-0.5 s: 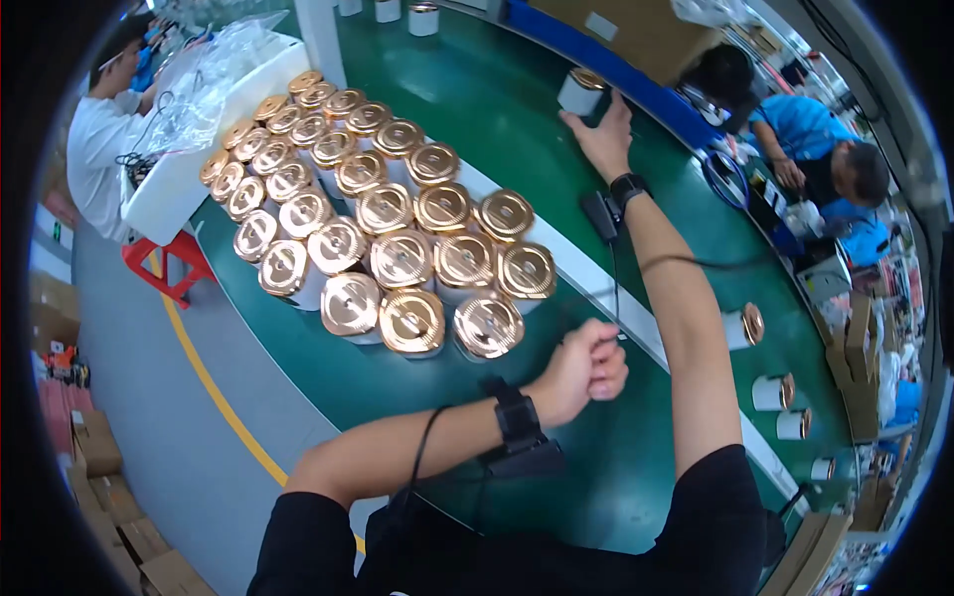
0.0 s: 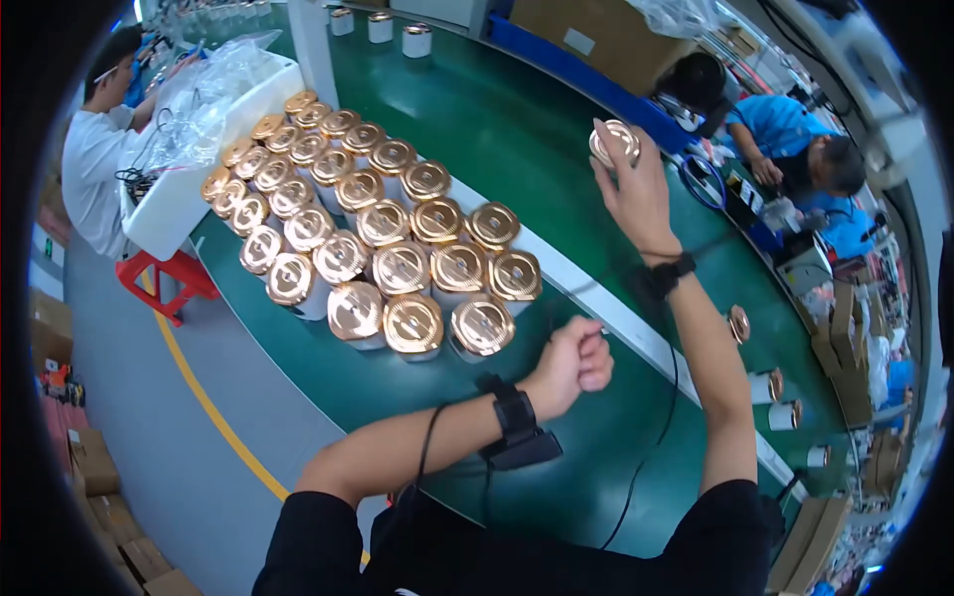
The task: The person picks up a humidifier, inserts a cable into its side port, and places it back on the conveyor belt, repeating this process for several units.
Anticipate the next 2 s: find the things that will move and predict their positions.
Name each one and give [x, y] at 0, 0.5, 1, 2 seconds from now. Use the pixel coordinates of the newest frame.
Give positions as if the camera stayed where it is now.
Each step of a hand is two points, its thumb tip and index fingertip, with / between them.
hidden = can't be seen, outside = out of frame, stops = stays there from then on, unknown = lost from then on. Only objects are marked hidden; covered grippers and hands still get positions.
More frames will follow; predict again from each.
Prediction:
white humidifier with gold lid: [614, 146] [675, 319] [661, 327] [647, 347]
black power cable: [574, 301] [538, 293] [549, 296] [556, 315]
left hand: [593, 316]/[575, 348] [609, 315]/[592, 347] [631, 324]/[614, 354] [634, 332]/[607, 367]
right hand: [599, 162]/[600, 123] [664, 320]/[698, 284] [673, 315]/[666, 282] [653, 328]/[650, 300]

